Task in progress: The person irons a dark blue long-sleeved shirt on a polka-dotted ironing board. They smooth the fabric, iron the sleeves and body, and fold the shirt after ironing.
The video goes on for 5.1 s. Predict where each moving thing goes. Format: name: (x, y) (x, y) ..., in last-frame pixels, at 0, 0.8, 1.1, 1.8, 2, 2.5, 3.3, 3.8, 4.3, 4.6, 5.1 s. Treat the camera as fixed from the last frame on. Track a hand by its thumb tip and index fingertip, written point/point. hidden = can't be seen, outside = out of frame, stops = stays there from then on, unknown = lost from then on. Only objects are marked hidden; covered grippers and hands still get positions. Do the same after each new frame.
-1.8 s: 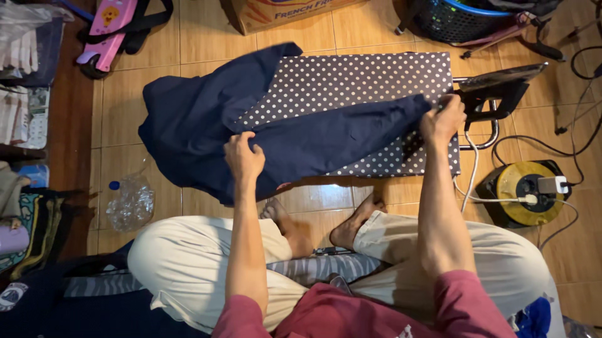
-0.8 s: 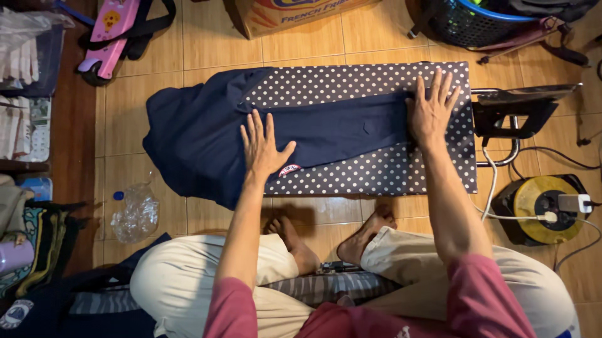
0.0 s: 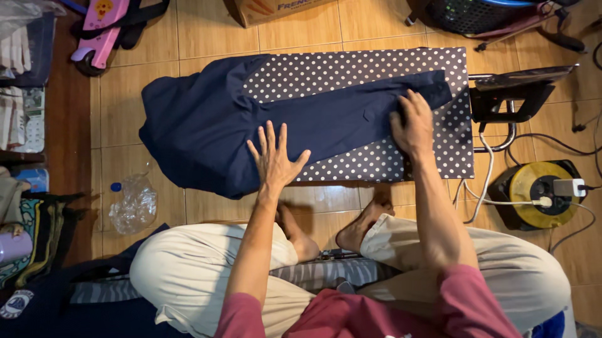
black clothes iron: (515, 94) (515, 91) (504, 88) (392, 119) (392, 116) (376, 116) (337, 122) (339, 127) (361, 133) (316, 134) (303, 136)
left hand: (307, 154)/(282, 124) (317, 155)/(305, 130) (289, 140)/(273, 119) (279, 139)/(266, 116) (279, 139)/(265, 116) (266, 140)/(252, 117) (260, 139)/(247, 118) (258, 139)/(246, 117) (256, 139)/(244, 116) stops
right hand: (393, 114)/(403, 96) (514, 96)/(522, 100) (506, 80)/(516, 90) (390, 87)/(408, 92) (389, 85)/(407, 90) (369, 85)/(389, 90) (325, 94)/(345, 96) (326, 98)/(345, 99) (351, 100)/(371, 104) (305, 103)/(325, 104) (292, 111)/(311, 112)

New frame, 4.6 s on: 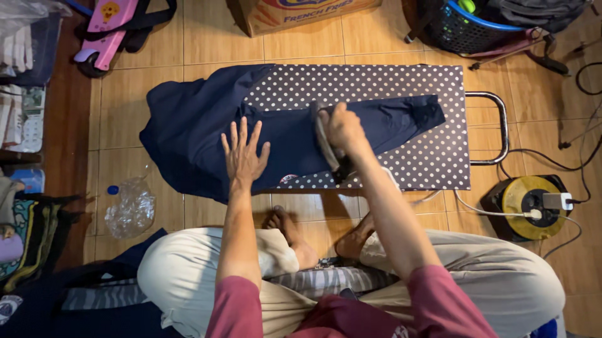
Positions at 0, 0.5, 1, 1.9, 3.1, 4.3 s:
dark blue long-sleeved shirt: (241, 133) (241, 133) (241, 133) (254, 136) (245, 132) (245, 132)
black clothes iron: (332, 141) (320, 142) (331, 158) (298, 182) (271, 157) (289, 145)
left hand: (268, 144)/(259, 120) (266, 144)/(255, 119) (235, 152)/(223, 144) (226, 187)/(234, 186) (238, 144)/(229, 123) (239, 145)/(229, 126)
right hand: (321, 110)/(339, 113) (309, 117)/(327, 119) (317, 140)/(335, 133) (280, 187)/(293, 170) (259, 133)/(274, 139) (279, 116)/(299, 117)

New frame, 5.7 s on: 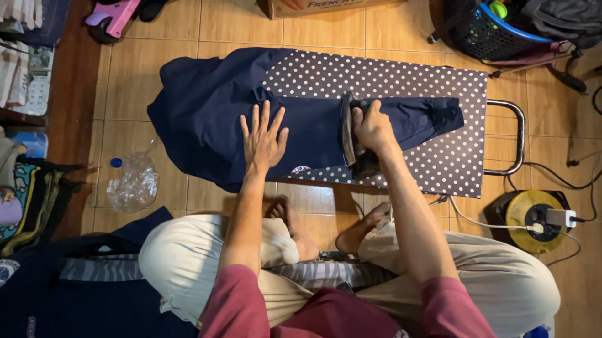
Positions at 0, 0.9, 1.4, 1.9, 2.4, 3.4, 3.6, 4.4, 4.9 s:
black clothes iron: (359, 134) (384, 133) (393, 132) (417, 136) (424, 152) (450, 152) (444, 154) (445, 156) (464, 154)
left hand: (286, 130)/(282, 107) (285, 129)/(281, 107) (285, 130)/(280, 107) (284, 129)/(280, 107) (284, 130)/(281, 108) (423, 128)/(437, 111) (423, 128)/(438, 110) (423, 128)/(437, 109) (423, 127)/(430, 109)
right hand: (356, 110)/(374, 110) (383, 107)/(398, 110) (392, 104)/(410, 105) (419, 109)/(436, 112) (430, 128)/(442, 135) (467, 124)/(472, 138) (460, 129)/(468, 142) (463, 127)/(477, 137) (482, 126)/(483, 139)

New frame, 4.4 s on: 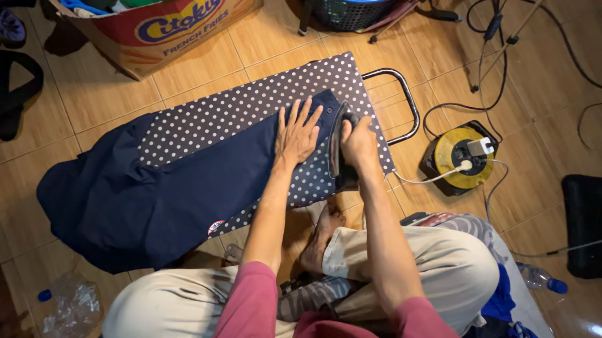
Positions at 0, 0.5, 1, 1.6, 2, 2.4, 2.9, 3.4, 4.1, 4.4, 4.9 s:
black clothes iron: (346, 146) (364, 142) (349, 59) (319, 53) (302, 59) (319, 57) (323, 64) (363, 126) (268, 182) (236, 198) (213, 208)
left hand: (317, 128)/(320, 105) (317, 127)/(314, 108) (317, 132)/(314, 116) (315, 133)/(316, 119) (314, 133)/(315, 118) (313, 133)/(314, 118) (312, 136)/(313, 120) (300, 136)/(298, 121) (247, 161)/(233, 142) (227, 163)/(215, 145) (192, 179)/(169, 166)
right hand: (347, 114)/(365, 117) (362, 106)/(372, 114) (341, 63)/(363, 65) (317, 84)/(331, 75) (298, 91)/(314, 77) (318, 85)/(333, 75) (314, 80)/(332, 71) (367, 89)/(384, 96) (286, 126)/(305, 127) (251, 141)/(270, 139) (234, 144)/(254, 141)

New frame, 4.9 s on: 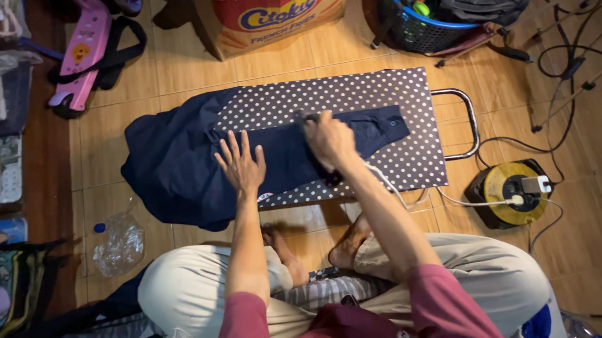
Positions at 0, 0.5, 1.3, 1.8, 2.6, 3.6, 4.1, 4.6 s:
dark blue long-sleeved shirt: (226, 157) (226, 157) (226, 157) (226, 157) (242, 155) (228, 193) (303, 227) (324, 249)
black clothes iron: (322, 148) (368, 167) (481, 108) (473, 104) (486, 105) stops
left hand: (259, 147)/(243, 131) (259, 147)/(243, 132) (338, 168)/(327, 145) (333, 171)/(324, 153) (233, 206)/(220, 190) (193, 335)/(173, 290) outside/(222, 328) (187, 288)/(183, 270)
right hand: (309, 121)/(325, 124) (364, 142)/(379, 143) (472, 123)/(481, 117) (460, 118)/(477, 120) (381, 142)/(395, 126) (264, 145)/(278, 106) (414, 150)/(414, 148) (568, 199)/(565, 201)

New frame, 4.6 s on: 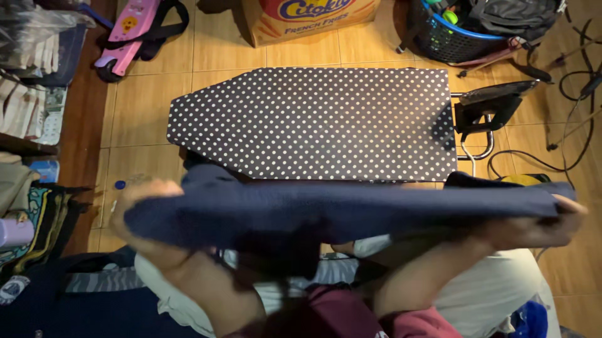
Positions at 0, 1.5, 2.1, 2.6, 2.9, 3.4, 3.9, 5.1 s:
dark blue long-sleeved shirt: (315, 216) (310, 145) (318, 161) (312, 167) (315, 164) (310, 172) (306, 196) (291, 147)
left hand: (189, 214)/(187, 201) (263, 151)/(269, 148) (308, 137)/(313, 117) (284, 167)/(273, 131) (284, 161)/(284, 149) (276, 173)/(275, 163) (236, 178)/(238, 171) (292, 143)/(274, 121)
right hand: (554, 196)/(552, 199) (371, 140)/(390, 124) (327, 183)/(342, 148) (376, 178)/(388, 160) (406, 150)/(409, 142) (389, 180)/(392, 175) (387, 167)/(393, 158) (389, 124)/(400, 105)

